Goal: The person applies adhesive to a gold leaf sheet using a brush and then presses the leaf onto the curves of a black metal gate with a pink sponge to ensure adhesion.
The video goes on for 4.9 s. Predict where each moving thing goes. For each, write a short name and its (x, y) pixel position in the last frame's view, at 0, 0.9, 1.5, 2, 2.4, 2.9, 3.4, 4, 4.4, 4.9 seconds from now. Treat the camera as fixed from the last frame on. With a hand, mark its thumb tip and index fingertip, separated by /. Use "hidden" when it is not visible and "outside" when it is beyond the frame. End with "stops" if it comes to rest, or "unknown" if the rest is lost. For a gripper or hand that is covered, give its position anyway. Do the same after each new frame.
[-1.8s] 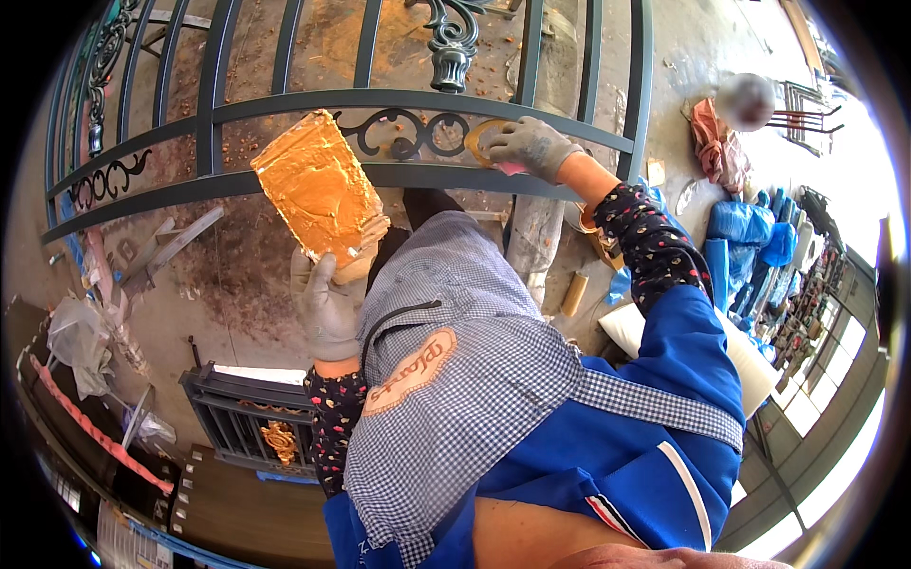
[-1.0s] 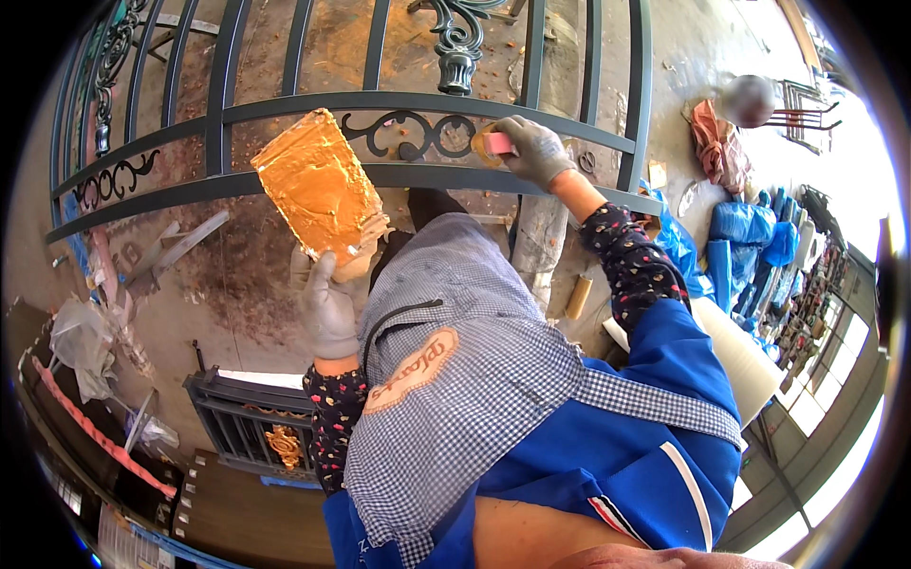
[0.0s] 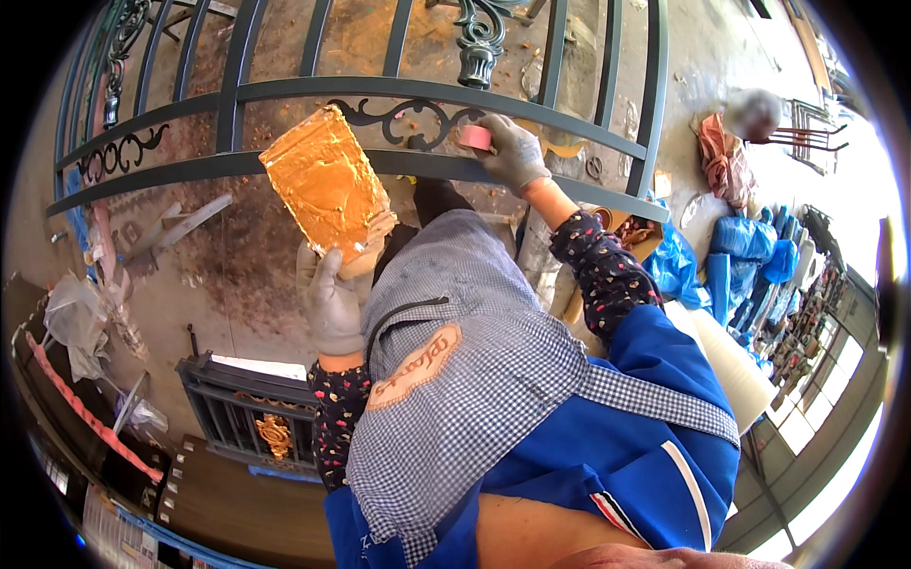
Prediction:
gold-coated cardboard palette: (327, 185) (322, 183) (345, 168) (365, 168) (359, 170) (353, 175) (352, 173) (350, 176) (345, 175) (341, 175)
pink sponge: (474, 138) (524, 133) (545, 175) (517, 200) (524, 193) (532, 197) (523, 199) (508, 193) (492, 195) (482, 206)
left hand: (333, 254)/(327, 227) (330, 256)/(327, 226) (334, 251)/(332, 209) (339, 248)/(341, 204) (331, 245)/(332, 199) (327, 246)/(329, 201) stops
right hand: (478, 144)/(479, 128) (517, 145)/(531, 131) (532, 179)/(553, 180) (508, 206)/(529, 202) (510, 196)/(532, 196) (521, 198)/(540, 200) (507, 199)/(531, 202) (498, 195)/(516, 197) (487, 204)/(503, 193) (492, 217)/(495, 199)

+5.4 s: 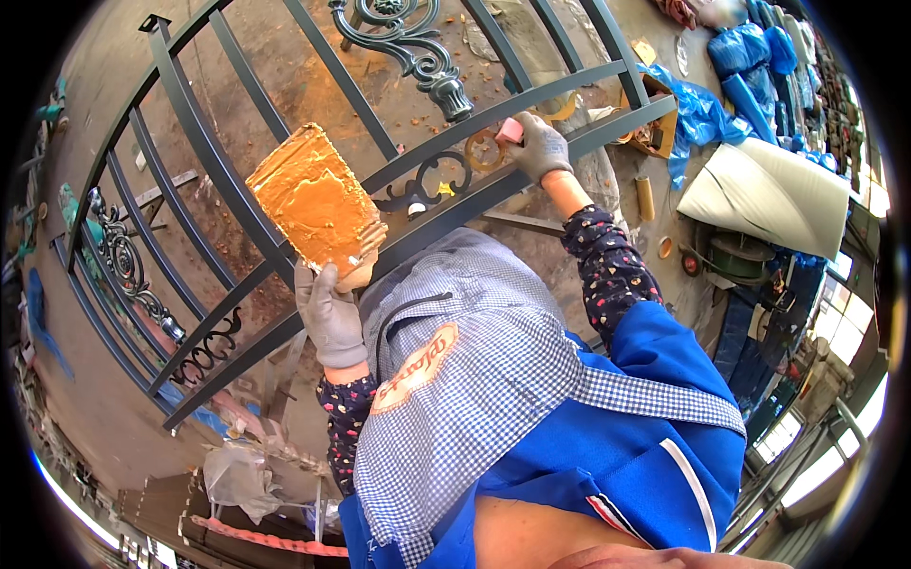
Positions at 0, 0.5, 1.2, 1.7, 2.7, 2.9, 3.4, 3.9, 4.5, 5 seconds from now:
gold-coated cardboard palette: (315, 202) (316, 203) (319, 203) (336, 196) (315, 204) (311, 207) (311, 210) stops
pink sponge: (508, 132) (522, 118) (507, 135) (384, 180) (494, 153) (485, 152) (463, 147) (478, 145) (466, 152) (467, 184)
right hand: (504, 140)/(518, 123) (514, 125)/(531, 114) (506, 144)/(514, 124) (386, 199)/(386, 160) (487, 170)/(496, 145) (480, 162)/(494, 145) (455, 159)/(471, 142) (465, 156)/(484, 140) (458, 164)/(470, 144) (477, 178)/(458, 173)

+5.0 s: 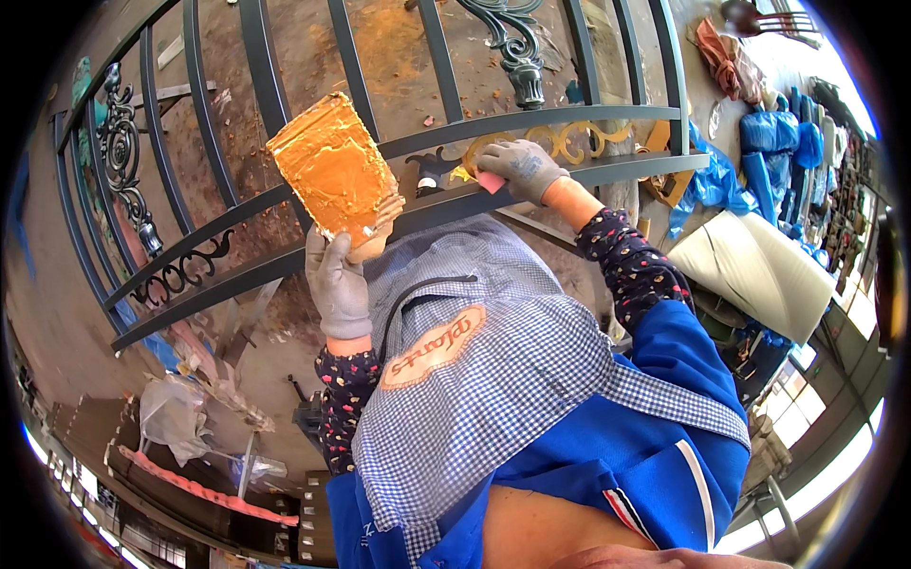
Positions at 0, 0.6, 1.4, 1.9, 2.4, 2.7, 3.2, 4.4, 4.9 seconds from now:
gold-coated cardboard palette: (333, 171) (330, 178) (321, 190) (321, 198) (321, 205) (320, 208) (318, 214) stops
pink sponge: (490, 179) (501, 175) (525, 133) (511, 109) (502, 110) (498, 108) (484, 131) (501, 117) (489, 123)
left hand: (341, 236)/(335, 208) (346, 241)/(337, 218) (349, 247)/(337, 223) (349, 248)/(336, 228) (346, 251)/(336, 235) (344, 253)/(334, 238) (347, 261)/(332, 245) (342, 266)/(334, 252) (340, 264)/(329, 246)
right hand: (501, 177)/(484, 167) (507, 170)/(487, 167) (530, 130)/(511, 127) (517, 109)/(499, 102) (517, 111)/(492, 96) (508, 106)/(490, 97) (493, 124)/(471, 125) (507, 115)/(488, 113) (498, 122)/(483, 110)

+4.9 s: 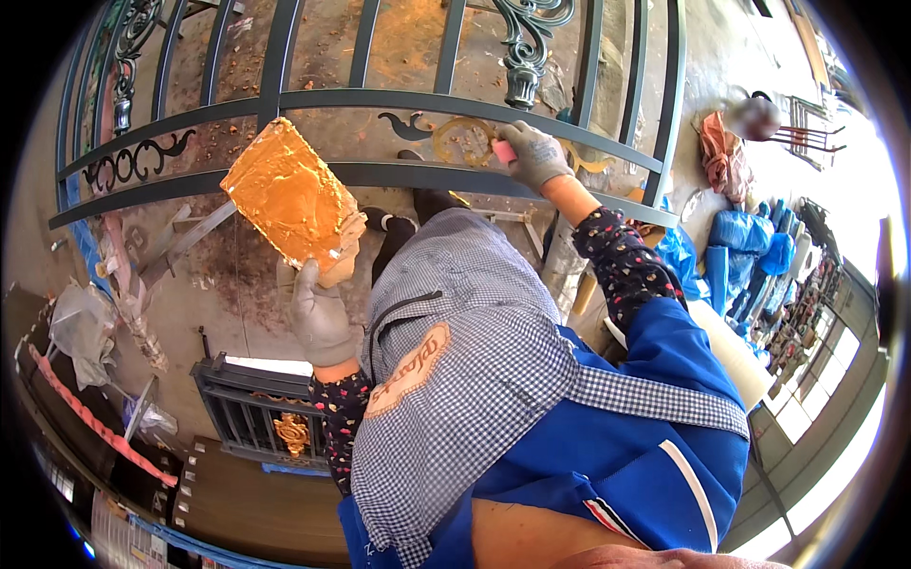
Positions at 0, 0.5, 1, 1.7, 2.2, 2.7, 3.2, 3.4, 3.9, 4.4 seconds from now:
gold-coated cardboard palette: (290, 195) (287, 205) (291, 209) (298, 199) (284, 174) (265, 151) (251, 147) stops
pink sponge: (503, 151) (453, 143) (459, 128) (380, 167) (329, 209) (380, 157) (463, 120) (461, 122) (473, 127) (425, 115)
left hand: (308, 263)/(298, 235) (312, 269)/(300, 241) (320, 269)/(304, 244) (329, 256)/(316, 230) (305, 242)/(303, 214) (264, 219)/(269, 196) (240, 216)/(244, 183) stops
right hand: (513, 153)/(503, 136) (462, 149)/(459, 130) (458, 132)/(453, 115) (383, 186)/(380, 146) (347, 214)/(329, 186) (369, 181)/(392, 149) (451, 126)/(474, 122) (451, 128)/(474, 125) (458, 130)/(481, 132) (419, 123)/(441, 119)

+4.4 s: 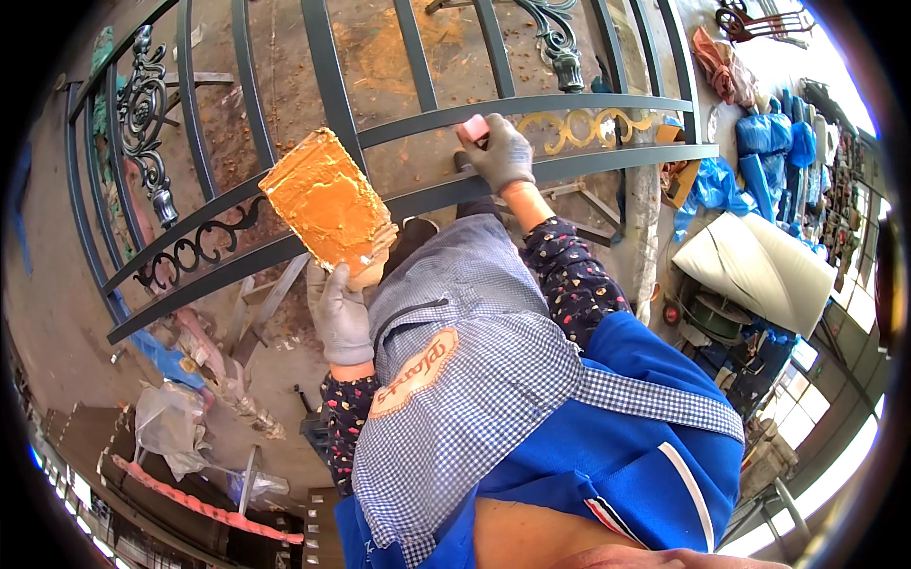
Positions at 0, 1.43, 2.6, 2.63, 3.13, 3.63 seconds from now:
gold-coated cardboard palette: (327, 203) (325, 199) (391, 202) (392, 206) (402, 219) (403, 213)
pink sponge: (471, 129) (532, 138) (486, 138) (485, 140) (504, 137) (531, 152)
left hand: (341, 268)/(330, 239) (335, 267)/(324, 239) (421, 268)/(403, 239) (423, 269)/(405, 241) (436, 279)/(415, 253) (439, 271)/(423, 248)
right hand: (469, 138)/(486, 129) (528, 146)/(543, 136) (498, 147)/(495, 128) (494, 148)/(491, 129) (514, 145)/(509, 126) (539, 153)/(523, 142)

